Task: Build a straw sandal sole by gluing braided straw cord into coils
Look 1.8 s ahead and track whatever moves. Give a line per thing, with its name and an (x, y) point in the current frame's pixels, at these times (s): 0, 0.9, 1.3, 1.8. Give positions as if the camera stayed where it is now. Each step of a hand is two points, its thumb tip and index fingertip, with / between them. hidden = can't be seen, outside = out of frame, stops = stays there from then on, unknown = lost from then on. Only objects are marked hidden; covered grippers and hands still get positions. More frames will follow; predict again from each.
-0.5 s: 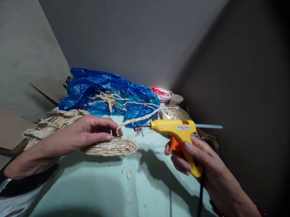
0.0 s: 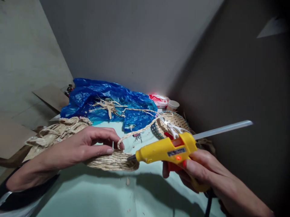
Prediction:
coiled straw sandal sole: (112, 162) (123, 161) stops
yellow hot glue gun: (172, 152) (166, 145) stops
braided straw cord: (137, 131) (145, 141) stops
left hand: (116, 149)/(122, 152) (124, 152)/(131, 156) stops
right hand: (179, 153)/(168, 165) (172, 149)/(168, 164) stops

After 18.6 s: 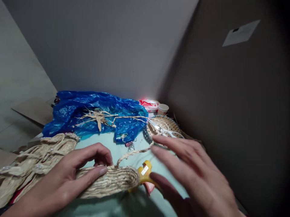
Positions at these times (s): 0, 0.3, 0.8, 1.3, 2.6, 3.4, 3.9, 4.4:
coiled straw sandal sole: (108, 181) (113, 185) (119, 181) (117, 179) (113, 175) (132, 176) (139, 200) hidden
braided straw cord: (134, 153) (131, 167) (137, 166) (140, 166) (138, 159) (146, 152) (144, 166) (149, 166)
left hand: (108, 166)/(110, 166) (110, 169)/(116, 165) (114, 169)/(128, 164) (113, 164)/(122, 164) (111, 161)/(117, 156) (128, 163)/(127, 156) (143, 164)/(135, 160) unknown
right hand: (155, 171)/(146, 155) (148, 162)/(134, 163) (157, 172)/(140, 169) (154, 167)/(144, 168) (154, 168)/(142, 162) (153, 160)/(145, 152) (151, 174)/(139, 164) (159, 168)/(150, 167)

